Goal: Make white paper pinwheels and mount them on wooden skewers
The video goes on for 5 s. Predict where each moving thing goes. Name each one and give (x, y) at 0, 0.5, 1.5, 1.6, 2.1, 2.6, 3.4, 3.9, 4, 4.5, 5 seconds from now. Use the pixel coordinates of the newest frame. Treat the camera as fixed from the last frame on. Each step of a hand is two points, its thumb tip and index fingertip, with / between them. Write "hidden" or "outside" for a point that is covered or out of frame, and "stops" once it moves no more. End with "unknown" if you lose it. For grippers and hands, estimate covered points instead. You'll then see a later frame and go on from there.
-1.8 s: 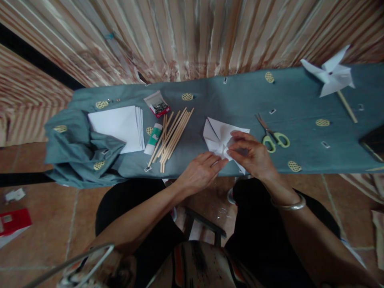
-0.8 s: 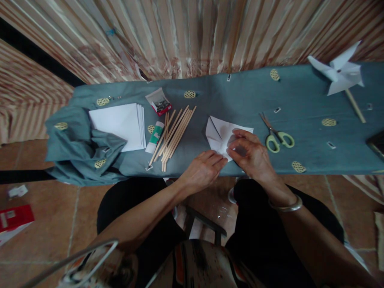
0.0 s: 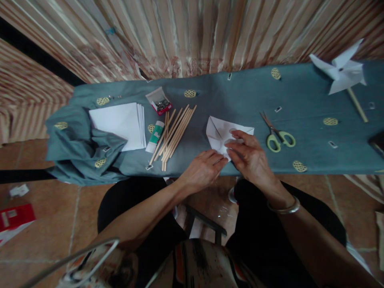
white paper pinwheel: (227, 142) (228, 140) (231, 142) (229, 144) (225, 148) (225, 148) (224, 149) (223, 146) stops
left hand: (220, 167)/(227, 162) (219, 167)/(226, 164) (218, 164)/(221, 159) (214, 161)/(219, 157) (200, 144)/(209, 141) (221, 170)/(220, 168) (217, 172)/(218, 171) (218, 173)/(216, 172) (218, 173)/(216, 171) (218, 172)/(215, 170) (216, 171)/(221, 163)
right hand: (229, 150)/(222, 147) (229, 157)/(217, 149) (245, 132)/(240, 124) (246, 134)/(242, 126) (244, 153)/(243, 146) (245, 158)/(233, 153) (239, 168)/(233, 165) (227, 153)/(226, 155) (226, 153)/(224, 154) stops

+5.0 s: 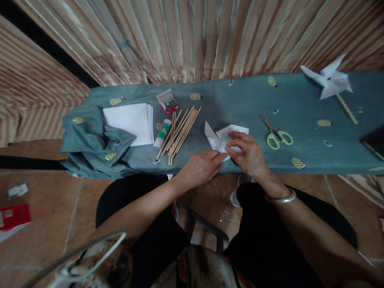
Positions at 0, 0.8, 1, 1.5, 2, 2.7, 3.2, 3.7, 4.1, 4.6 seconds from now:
left hand: (220, 166)/(224, 159) (222, 167)/(223, 163) (222, 167)/(223, 163) (222, 167)/(223, 164) (222, 168)/(223, 164) (221, 168)/(222, 164) (222, 167)/(223, 162) (220, 165)/(222, 162) (216, 161)/(219, 159) (202, 144)/(207, 144)
right hand: (227, 147)/(226, 149) (226, 147)/(226, 148) (226, 147)/(225, 148) (227, 148)/(225, 149) (227, 148)/(223, 148) (230, 157)/(220, 148) (229, 159)/(219, 148) (228, 157)/(219, 147) (245, 137)/(246, 123) (246, 143)/(244, 136)

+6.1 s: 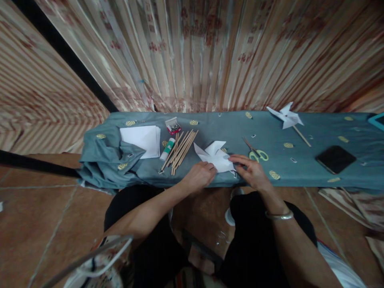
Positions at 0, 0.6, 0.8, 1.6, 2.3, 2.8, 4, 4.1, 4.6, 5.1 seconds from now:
left hand: (214, 175)/(212, 175) (215, 176)/(213, 176) (215, 176)/(213, 177) (215, 178)/(220, 171) (216, 177)/(219, 174) (216, 177)/(219, 174) (215, 177)/(220, 173) (214, 175)/(217, 170) (202, 164)/(206, 161) (204, 152)/(208, 154)
right hand: (236, 167)/(227, 161) (230, 171)/(227, 166) (228, 170)/(226, 170) (220, 162)/(219, 164) (219, 162)/(219, 164) (220, 162)/(219, 163) (223, 169)/(215, 162) (223, 170)/(215, 162) (221, 168)/(215, 162) (221, 165)/(215, 162)

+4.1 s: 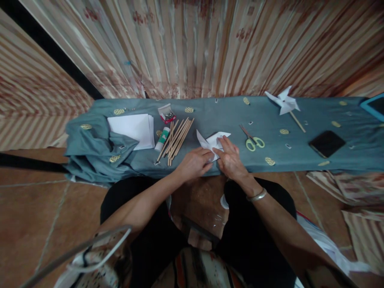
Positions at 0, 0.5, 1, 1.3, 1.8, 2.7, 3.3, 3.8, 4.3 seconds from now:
left hand: (211, 163)/(214, 159) (199, 153)/(202, 150) (200, 140)/(204, 143) (203, 139)/(208, 141) (204, 138)/(212, 139) (216, 140)/(210, 137) (213, 141)/(208, 136) (213, 140)/(207, 134) (216, 143)/(211, 135)
right hand: (220, 158)/(211, 151) (218, 157)/(212, 150) (217, 153)/(211, 150) (219, 152)/(212, 149) (218, 148)/(212, 146) (220, 151)/(210, 141) (225, 146)/(213, 140) (227, 137)/(224, 135) (216, 141)/(217, 143)

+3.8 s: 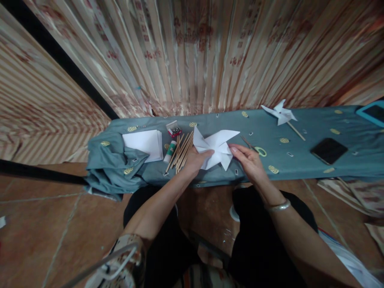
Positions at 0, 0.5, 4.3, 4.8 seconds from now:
white paper pinwheel: (215, 150) (218, 151) (166, 119) (165, 119)
left hand: (217, 151)/(211, 145) (219, 153)/(215, 147) (169, 120)/(164, 116) (170, 119)/(164, 116)
right hand: (230, 148)/(227, 146) (220, 152)/(221, 154) unknown

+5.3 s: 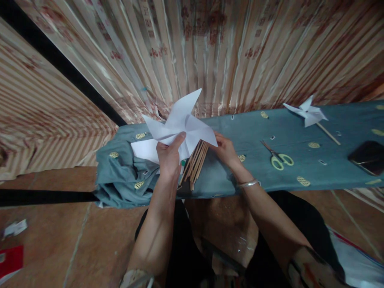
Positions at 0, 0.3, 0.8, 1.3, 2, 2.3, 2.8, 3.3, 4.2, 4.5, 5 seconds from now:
white paper pinwheel: (182, 130) (198, 132) (214, 134) (218, 137) (231, 146) (241, 149) (246, 151) (255, 156) stops
small metal thumbtack: hidden hidden (244, 158) (238, 164) (265, 163) (262, 164) (260, 167) (258, 161) stops
left hand: (188, 131)/(181, 125) (203, 133)/(194, 126) (221, 136)/(210, 128) (224, 139)/(216, 135) (233, 149)/(227, 145) (242, 152)/(237, 148) (246, 153)/(243, 150) (255, 159)/(249, 159) (256, 161)/(251, 159) stops

